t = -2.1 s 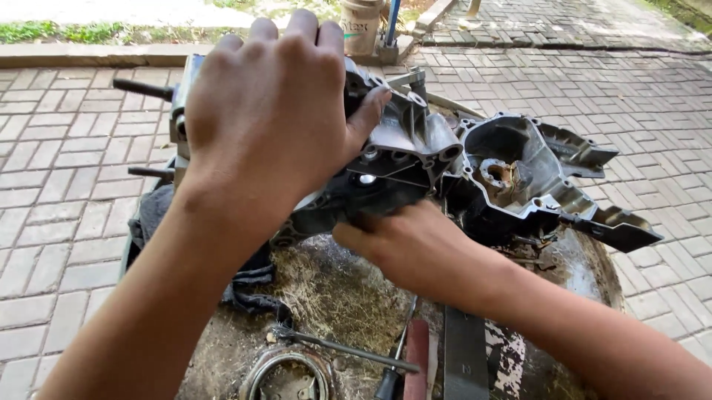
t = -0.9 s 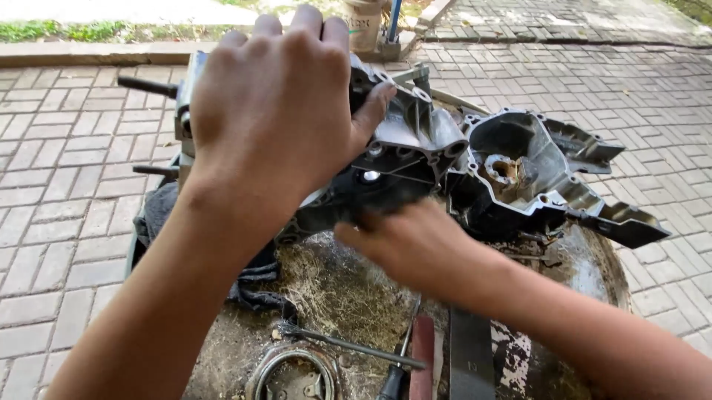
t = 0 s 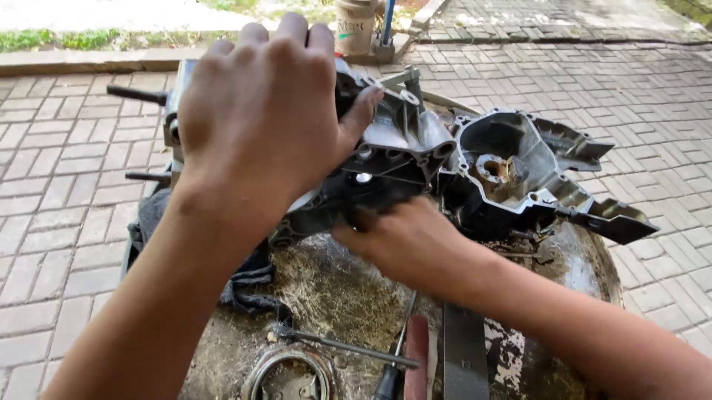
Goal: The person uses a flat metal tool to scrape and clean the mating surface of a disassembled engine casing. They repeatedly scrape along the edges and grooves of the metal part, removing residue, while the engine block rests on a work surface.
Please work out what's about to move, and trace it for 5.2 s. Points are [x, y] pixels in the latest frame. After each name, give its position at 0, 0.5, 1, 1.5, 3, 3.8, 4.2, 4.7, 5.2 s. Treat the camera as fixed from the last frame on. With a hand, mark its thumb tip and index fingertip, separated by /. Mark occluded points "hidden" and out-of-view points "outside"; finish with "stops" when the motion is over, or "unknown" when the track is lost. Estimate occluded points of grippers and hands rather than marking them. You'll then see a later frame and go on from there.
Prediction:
left hand: [390, 104]/[306, 58] [386, 103]/[309, 56] [387, 98]/[309, 55] [387, 97]/[308, 49] [385, 96]/[311, 55] [385, 96]/[309, 49] [387, 98]/[307, 56] [389, 97]/[310, 52] [388, 96]/[312, 44]
right hand: [361, 240]/[345, 229] [369, 227]/[341, 225] [360, 227]/[343, 222] [357, 225]/[343, 221] [358, 221]/[342, 219] [368, 223]/[357, 222] [360, 237]/[357, 240] [356, 241]/[347, 239] [356, 241]/[350, 239]

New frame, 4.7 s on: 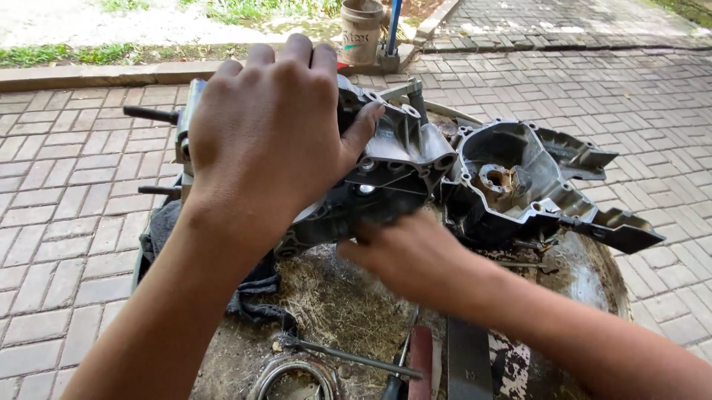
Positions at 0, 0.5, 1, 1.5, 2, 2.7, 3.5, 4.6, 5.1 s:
right hand: [360, 251]/[350, 249] [359, 251]/[354, 248] [364, 237]/[351, 234] [364, 250]/[351, 243] [361, 242]/[349, 238] [365, 246]/[358, 245] [369, 253]/[363, 249] [417, 229]/[395, 227] [392, 233]/[372, 216]

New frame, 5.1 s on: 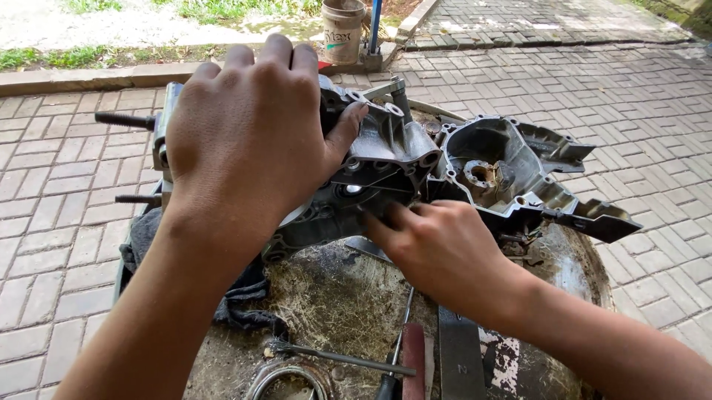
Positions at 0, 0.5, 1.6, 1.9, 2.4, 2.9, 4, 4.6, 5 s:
left hand: [369, 110]/[300, 68] [368, 109]/[292, 67] [374, 106]/[298, 72] [374, 108]/[299, 74] [373, 108]/[297, 77] [372, 116]/[295, 77] [373, 111]/[299, 71] [375, 115]/[301, 78] [373, 111]/[299, 82]
right hand: [380, 231]/[360, 215] [381, 219]/[372, 207] [362, 231]/[343, 220] [365, 230]/[345, 224] [361, 227]/[348, 220] [352, 232]/[348, 225] [401, 253]/[371, 241] [393, 232]/[359, 208] [384, 250]/[366, 230]

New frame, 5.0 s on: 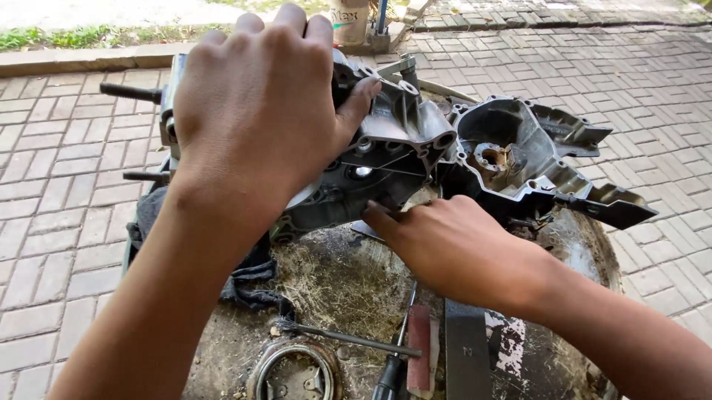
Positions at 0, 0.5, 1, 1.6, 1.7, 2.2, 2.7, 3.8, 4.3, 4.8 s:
small dark piece of sandpaper: hidden hidden hidden hidden hidden [370, 208] [362, 212] [364, 206] [361, 209] [353, 210]
left hand: [383, 84]/[306, 54] [386, 85]/[307, 49] [384, 84]/[307, 45] [383, 84]/[309, 51] [386, 85]/[310, 44] [383, 85]/[305, 52] [386, 85]/[319, 54] [385, 79]/[309, 55] [388, 81]/[299, 73] [385, 83]/[296, 79]
right hand: [391, 232]/[372, 211] [368, 233]/[376, 241] [377, 236]/[375, 245] [421, 232]/[373, 196] [420, 227]/[371, 194] [415, 221]/[372, 195] [403, 226]/[367, 197] [404, 227]/[390, 213] [408, 229]/[399, 227] [392, 229]/[363, 202]

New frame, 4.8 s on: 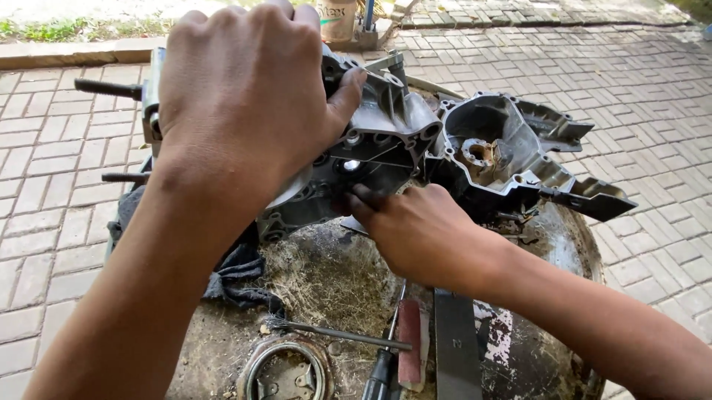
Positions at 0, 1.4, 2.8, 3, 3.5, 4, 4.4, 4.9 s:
small dark piece of sandpaper: [342, 206] [363, 210] [362, 203] [365, 206] hidden hidden hidden hidden
left hand: [371, 76]/[281, 73] [369, 71]/[287, 56] [367, 70]/[286, 61] [366, 71]/[293, 55] [367, 72]/[288, 46] [366, 74]/[289, 35] [366, 77]/[289, 28] [366, 77]/[281, 64]
right hand: [381, 223]/[352, 197] [391, 226]/[402, 234] [358, 233]/[380, 206] [366, 218]/[388, 216] [372, 208]/[349, 191] [376, 217]/[378, 215] [373, 226]/[352, 206] [368, 233]/[357, 221]

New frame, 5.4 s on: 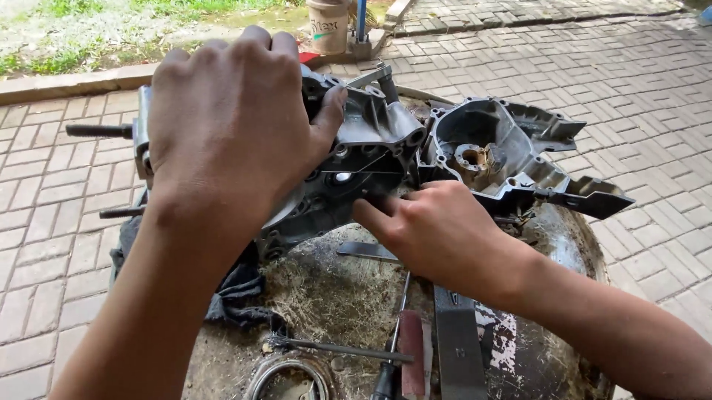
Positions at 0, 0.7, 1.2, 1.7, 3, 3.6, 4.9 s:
left hand: [350, 92]/[275, 75] [354, 96]/[273, 93] [358, 99]/[270, 96] [355, 96]/[277, 83] [359, 100]/[272, 98] [356, 97]/[269, 91] [352, 90]/[271, 59]
right hand: [381, 218]/[367, 211] [365, 225]/[333, 214] [363, 227]/[350, 225] [360, 233]/[343, 225] [359, 228]/[333, 223] [369, 228]/[341, 221] [394, 248]/[334, 217]

